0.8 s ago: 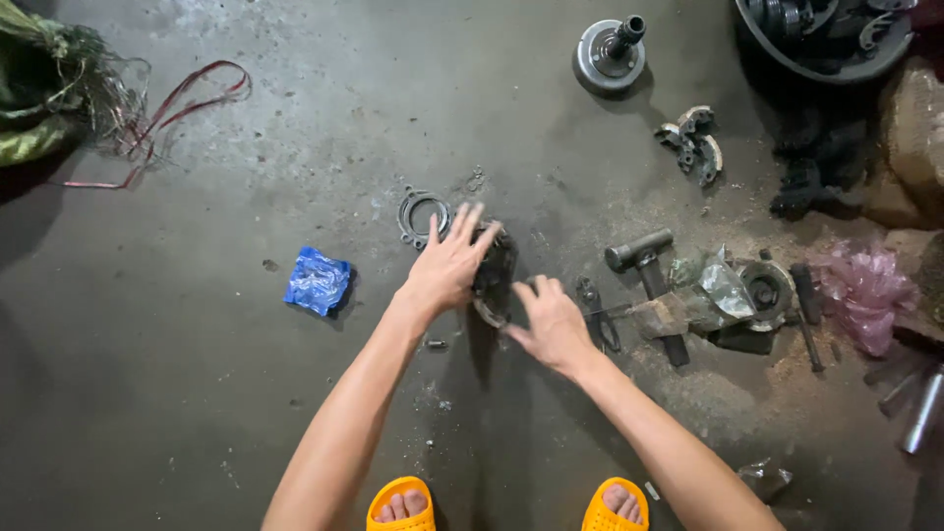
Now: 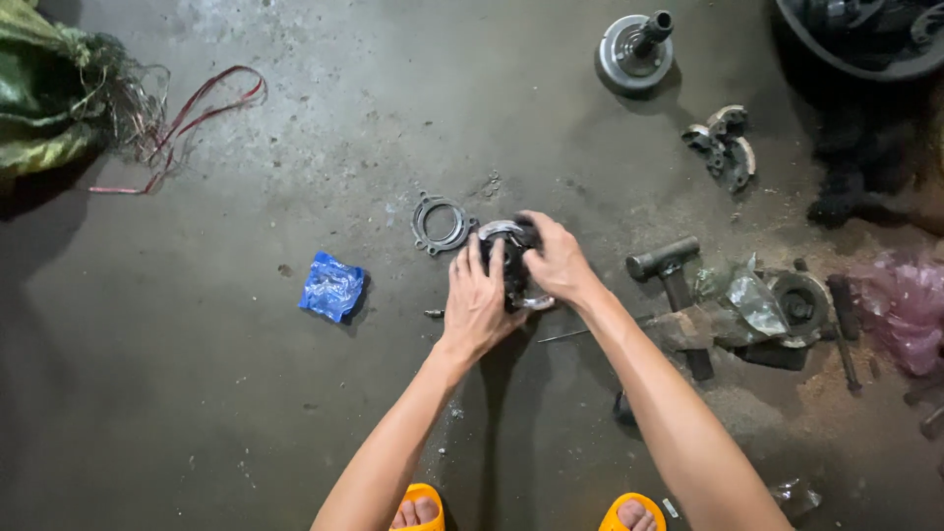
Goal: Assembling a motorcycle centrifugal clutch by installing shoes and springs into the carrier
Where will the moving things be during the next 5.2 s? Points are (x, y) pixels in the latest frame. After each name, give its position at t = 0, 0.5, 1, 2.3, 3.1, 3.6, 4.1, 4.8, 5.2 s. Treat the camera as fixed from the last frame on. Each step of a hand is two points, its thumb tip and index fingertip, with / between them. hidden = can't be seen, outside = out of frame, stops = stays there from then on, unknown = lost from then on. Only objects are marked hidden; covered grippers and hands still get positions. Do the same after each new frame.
clutch carrier with curved shoes: (513, 265) (529, 277) (526, 287) (531, 263) (517, 268) (519, 267) (528, 269) (519, 265) (516, 267)
small dark metal tool: hidden hidden hidden hidden (567, 254) (569, 233) hidden hidden hidden
left hand: (521, 314)/(499, 241) (539, 299)/(499, 243) (527, 292)/(506, 250) (465, 254)/(451, 230) (512, 277)/(491, 238) (516, 280)/(486, 255) (516, 305)/(508, 235) (525, 300)/(498, 237) (525, 301)/(498, 239)
right hand: (537, 258)/(519, 219) (560, 262)/(566, 244) (541, 256)/(562, 254) (502, 287)/(507, 272) (561, 266)/(567, 234) (560, 254)/(563, 216) (566, 305)/(573, 272) (549, 292)/(540, 274) (543, 286)/(540, 276)

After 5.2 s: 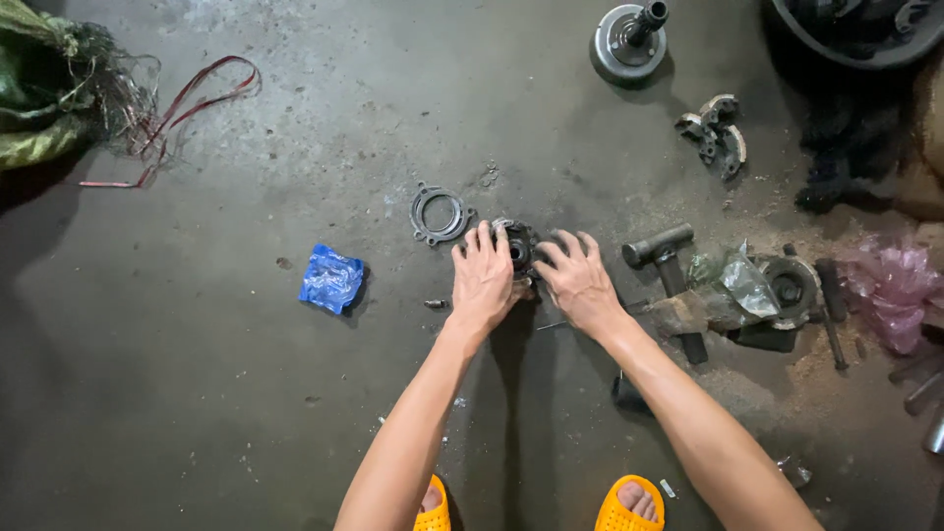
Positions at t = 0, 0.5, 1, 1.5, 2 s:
clutch carrier with curved shoes: (516, 257) (522, 256) (524, 256) (529, 238) (521, 236)
small dark metal tool: hidden hidden (570, 243) (580, 301) (596, 347)
left hand: (526, 291)/(498, 229) (522, 294)/(499, 228) (515, 279)/(513, 224) (528, 285)/(555, 217) (479, 272)/(476, 215)
right hand: (544, 275)/(540, 265) (578, 268)/(570, 223) (566, 262)/(564, 223) (579, 306)/(567, 286) (592, 354)/(583, 336)

